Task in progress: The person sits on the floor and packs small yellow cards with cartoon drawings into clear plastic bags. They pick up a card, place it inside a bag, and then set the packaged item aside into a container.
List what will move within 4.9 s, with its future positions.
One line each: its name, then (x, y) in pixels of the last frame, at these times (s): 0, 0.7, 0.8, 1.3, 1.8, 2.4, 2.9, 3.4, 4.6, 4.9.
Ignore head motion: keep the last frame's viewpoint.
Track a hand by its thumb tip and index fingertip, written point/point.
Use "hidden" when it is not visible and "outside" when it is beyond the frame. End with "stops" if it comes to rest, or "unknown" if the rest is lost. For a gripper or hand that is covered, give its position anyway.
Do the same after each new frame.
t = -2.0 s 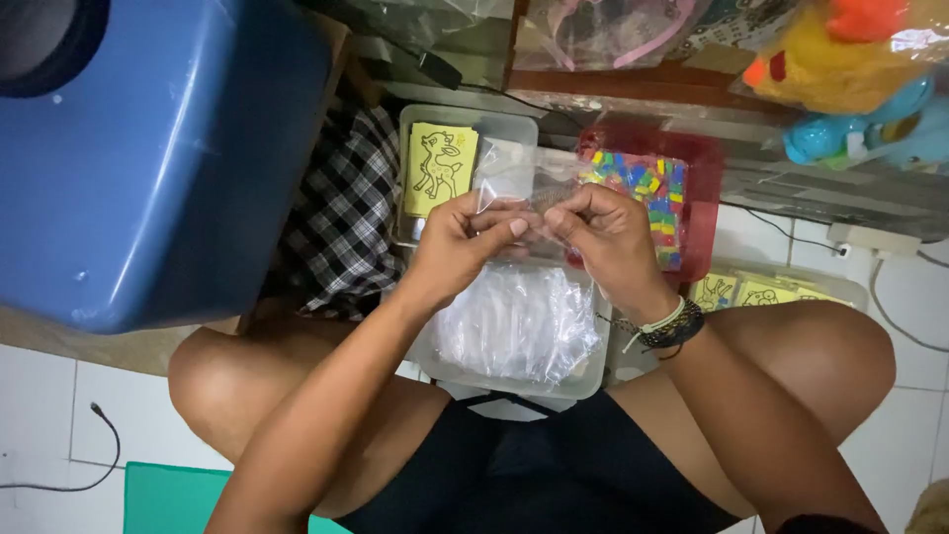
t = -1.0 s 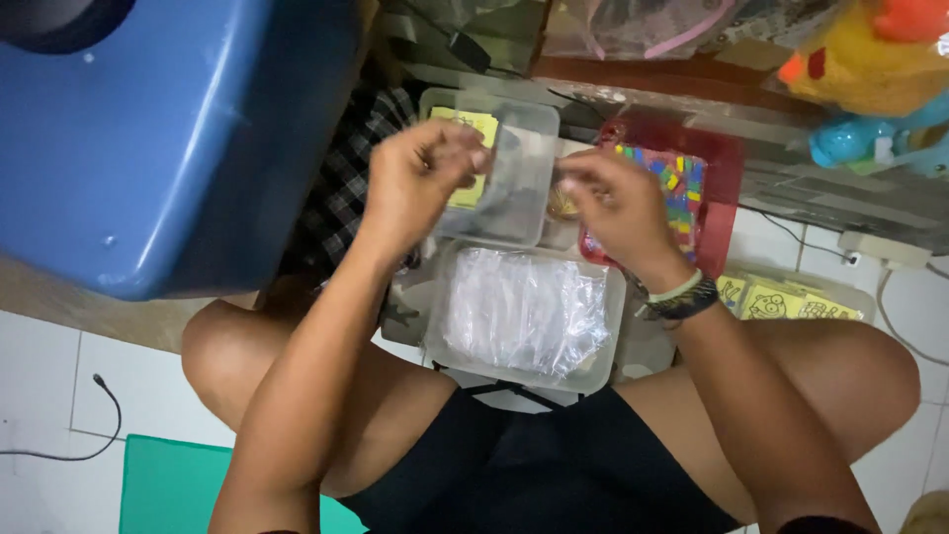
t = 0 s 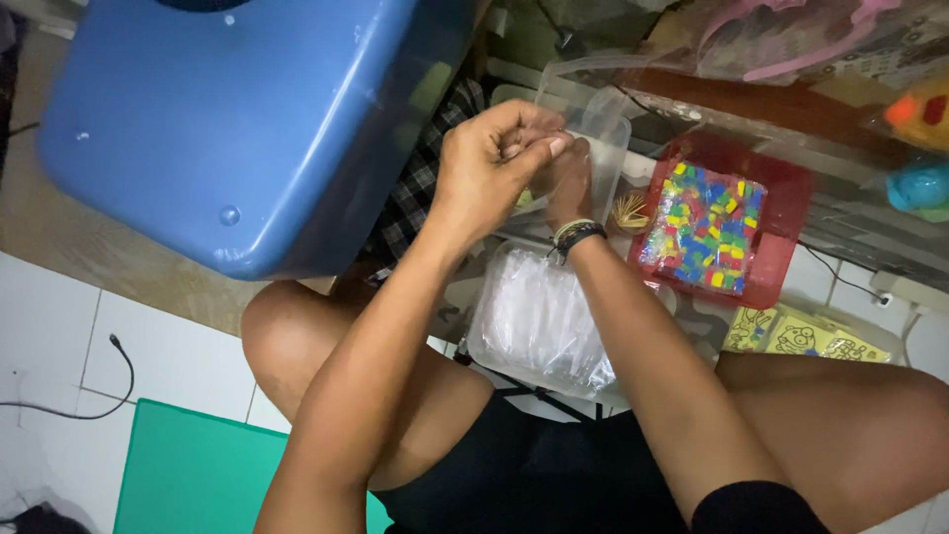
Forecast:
clear plastic bag: (584, 104) (578, 100) (580, 101) (582, 108) (575, 103) (579, 101) (568, 95) (593, 148) (612, 235) (612, 239)
yellow deer drawing card: (526, 185) (528, 188) (528, 192) (525, 200) (529, 190) hidden hidden (767, 215) (863, 237) (839, 247)
left hand: (557, 147)/(555, 130) (552, 143)/(553, 125) (553, 144)/(556, 128) (555, 151)/(556, 135) (549, 146)/(551, 136) (555, 146)/(552, 127) (545, 139)/(542, 122) (570, 175)/(570, 162) (597, 259)/(609, 244) (593, 263)/(597, 252)
right hand: (538, 154)/(545, 147) (572, 141)/(557, 137) (564, 137)/(547, 134) (542, 152)/(539, 144) (576, 125)/(556, 125) (525, 161)/(514, 148) (518, 189)/(515, 180) (738, 217)/(752, 194) (723, 185)/(717, 173) (711, 197)/(704, 181)

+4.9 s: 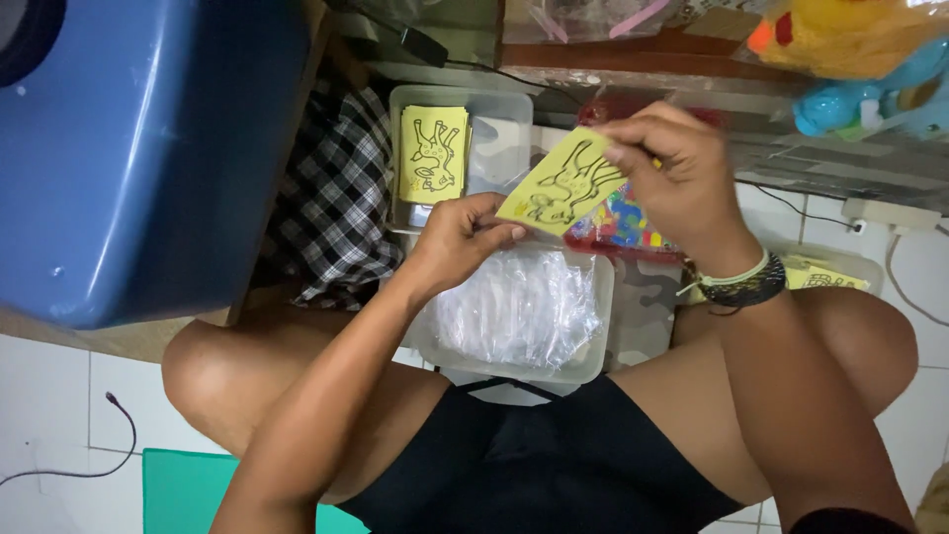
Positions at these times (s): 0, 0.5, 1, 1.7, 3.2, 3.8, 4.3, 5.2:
clear plastic bag: (534, 208) (523, 212) (495, 187) (493, 183) (527, 205) (518, 207) (468, 161) (487, 177)
yellow deer drawing card: (564, 182) (514, 228) (492, 202) (490, 200) (522, 216) (513, 217) (467, 175) (486, 190)
small multicolored packet: hidden hidden hidden hidden (564, 173) (536, 187) (489, 189) (504, 205)
left hand: (518, 234)/(523, 223) (514, 224)/(513, 210) (496, 207)/(493, 194) (492, 199)/(482, 195) (509, 227)/(505, 217) (515, 227)/(517, 209) (468, 175)/(466, 168) (486, 186)/(481, 186)
right hand: (609, 150)/(598, 135) (534, 216)/(531, 194) (589, 153)/(582, 140) (625, 216)/(620, 206) (562, 186)/(552, 173) (544, 191)/(538, 158) (570, 210)/(562, 191) (556, 193)/(559, 197)

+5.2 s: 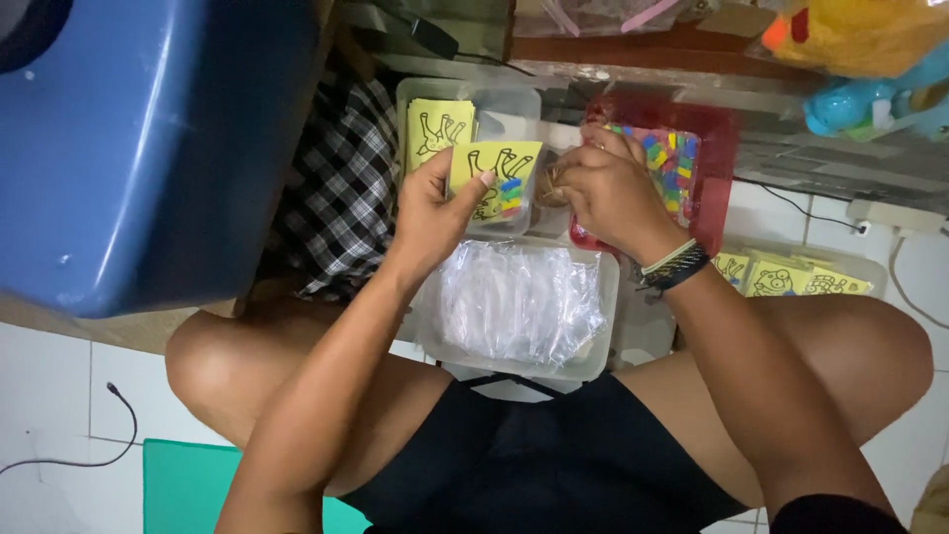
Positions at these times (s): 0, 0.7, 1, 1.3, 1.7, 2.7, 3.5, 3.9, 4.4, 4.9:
clear plastic bag: (494, 169) (523, 195) (531, 196) (526, 188) (531, 186) (532, 198) (538, 198) (527, 190) stops
yellow deer drawing card: (492, 182) (517, 208) (528, 208) (521, 203) (526, 201) (528, 210) (535, 207) (526, 193) stops
small multicolored packet: (510, 197) (526, 220) (534, 226) (535, 224) (539, 219) (550, 220) (555, 229) (548, 210) (550, 206) (562, 208)
wooden toothpick: hidden (566, 162) (549, 180) hidden hidden hidden hidden hidden hidden hidden
left hand: (493, 178)/(487, 178) (509, 213)/(513, 202) (520, 216)/(520, 208) (516, 204)/(511, 198) (519, 200)/(515, 194) (513, 186)/(525, 175) (518, 187)/(528, 160) (511, 174)/(518, 140) (500, 183)/(497, 174) (493, 184)/(488, 180)
right hand: (561, 187)/(564, 190) (586, 148)/(597, 135) (554, 164)/(565, 157) (560, 147)/(580, 95) (581, 164)/(570, 141) (566, 172)/(565, 184) (583, 144)/(585, 163) (568, 179)/(567, 142) (567, 168)/(572, 163) (562, 179)/(574, 168)

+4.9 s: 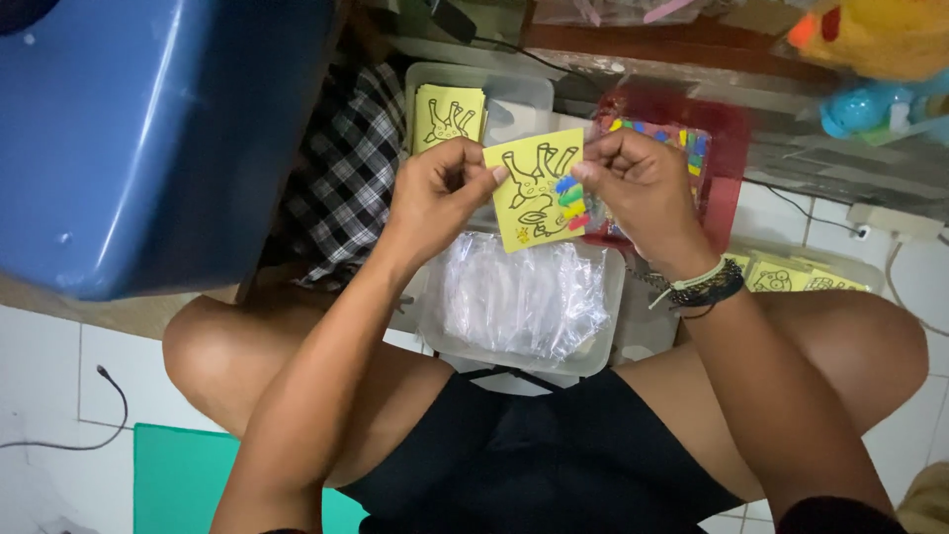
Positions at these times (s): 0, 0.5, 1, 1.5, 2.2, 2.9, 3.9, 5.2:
clear plastic bag: (537, 190) (585, 177) (889, 282) (832, 378) (861, 318) hidden hidden hidden
yellow deer drawing card: (537, 190) (585, 177) (885, 281) (832, 378) (861, 318) hidden hidden hidden
small multicolored packet: (571, 202) (614, 178) (927, 313) (843, 393) (876, 333) hidden hidden hidden
clear plastic bag: hidden hidden hidden hidden hidden (523, 267) (533, 157) (540, 183)
left hand: (501, 176)/(496, 173) (496, 222)/(488, 217) (497, 300)/(518, 270) (476, 297)/(498, 257) (501, 279)/(502, 264) (496, 278)/(495, 267) (501, 190)/(508, 150) (517, 202)/(516, 178)
right hand: (571, 172)/(584, 162) (628, 156)/(636, 140) outside (862, 389)/(863, 384) (803, 369)/(799, 369) (571, 249)/(563, 170) (537, 220)/(558, 145) (558, 168)/(585, 104)

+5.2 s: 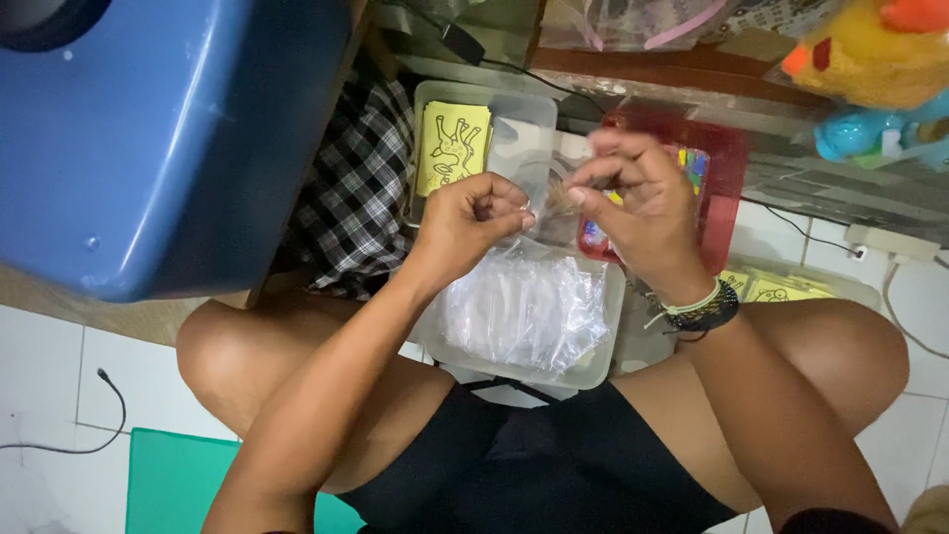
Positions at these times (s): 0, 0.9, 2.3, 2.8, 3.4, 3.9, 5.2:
clear plastic bag: (546, 208) (544, 205) (482, 70) (472, 61) (526, 162) (558, 220) (555, 208)
yellow deer drawing card: (452, 148) (452, 148) (498, 136) (546, 144) (664, 148) (642, 147) (591, 165)
left hand: (524, 224)/(523, 202) (528, 215)/(538, 199) (445, 105)/(456, 90) (443, 105)/(452, 86) (505, 165)/(509, 151) (549, 224)/(561, 213) (557, 213)/(556, 210)
right hand: (566, 196)/(592, 139) (560, 216)/(564, 198) (483, 165)/(477, 160) (580, 168)/(557, 157) (730, 142)/(743, 136) (705, 140)/(727, 158) (635, 155)/(646, 123)

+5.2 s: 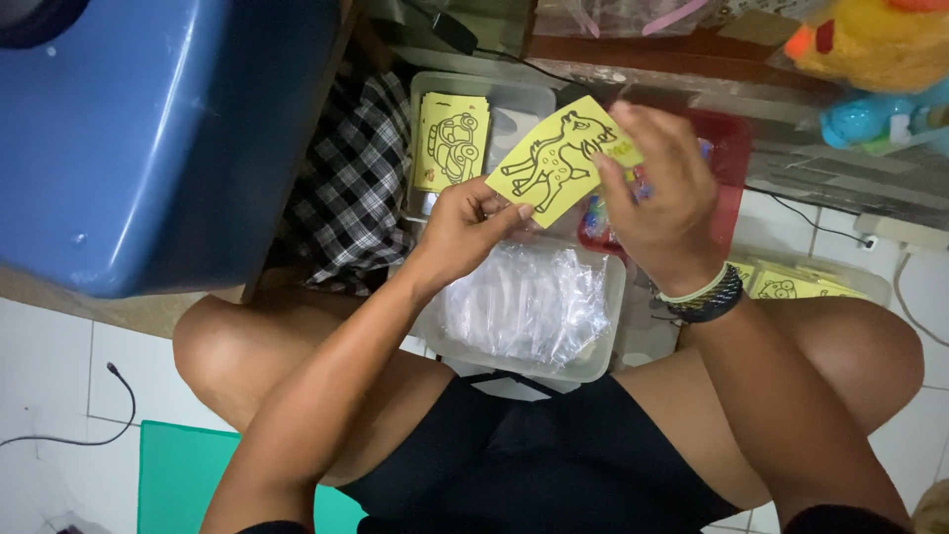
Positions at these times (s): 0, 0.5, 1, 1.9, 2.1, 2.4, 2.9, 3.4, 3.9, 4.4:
clear plastic bag: (526, 205) (546, 207) (536, 206) (489, 154) (474, 144) (477, 157) (506, 167) (534, 195) (518, 187) (532, 200)
yellow deer drawing card: (560, 160) (552, 205) (531, 221) (487, 171) (472, 165) (475, 174) (503, 184) (529, 211) (514, 203) (529, 215)
small multicolored packet: hidden hidden hidden hidden hidden hidden hidden (613, 147) (655, 164) (580, 161)
left hand: (528, 210)/(528, 207) (526, 220)/(534, 205) (531, 214)/(536, 179) (475, 176)/(477, 155) (463, 169)/(463, 154) (471, 170)/(464, 163) (499, 180)/(493, 165) (514, 213)/(512, 199) (502, 203)/(497, 194) (514, 218)/(513, 199)
right hand: (599, 149)/(605, 117) (579, 173)/(585, 162) (569, 199)/(566, 188) (630, 144)/(623, 131) (587, 197)/(580, 180) (632, 184)/(633, 174) (649, 199)/(646, 193) (633, 153)/(637, 137) (671, 179)/(669, 168) (589, 171)/(585, 151)

